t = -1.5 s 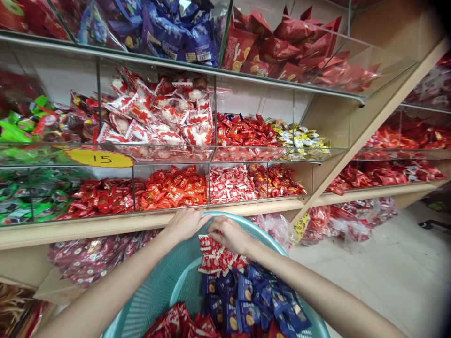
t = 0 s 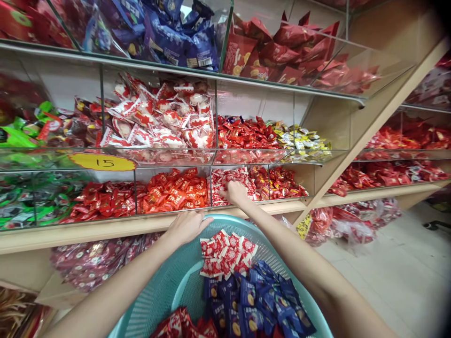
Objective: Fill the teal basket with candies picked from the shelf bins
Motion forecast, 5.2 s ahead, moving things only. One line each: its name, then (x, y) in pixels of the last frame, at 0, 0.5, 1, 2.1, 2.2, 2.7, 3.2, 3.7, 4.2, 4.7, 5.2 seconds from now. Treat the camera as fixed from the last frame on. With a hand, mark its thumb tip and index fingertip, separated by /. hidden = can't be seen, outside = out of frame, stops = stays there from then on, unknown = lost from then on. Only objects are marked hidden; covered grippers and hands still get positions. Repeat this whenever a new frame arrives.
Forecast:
red and white wrapped candies: hidden hidden hidden hidden (228, 194) (231, 193) (230, 189) (216, 228) (212, 232) (210, 235) (208, 239)
right hand: (219, 190)/(227, 190) (220, 192)/(227, 192) (226, 193)/(230, 191) (225, 197)/(230, 191) (225, 196)/(231, 192) (231, 193)/(232, 192) (231, 191)/(231, 192) (216, 224)/(216, 227) (220, 229)/(217, 233) (217, 227)/(217, 230) (220, 201)/(218, 202)

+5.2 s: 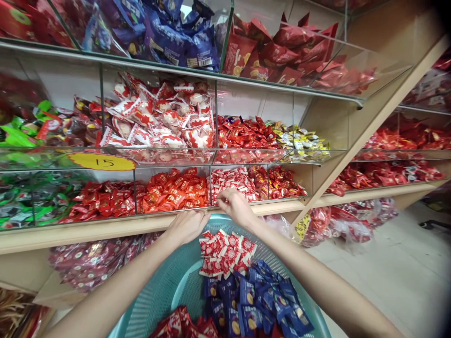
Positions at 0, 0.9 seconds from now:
small red and white wrapped candy: (217, 202) (215, 233)
right hand: (220, 200)/(218, 202) (219, 230)/(221, 231)

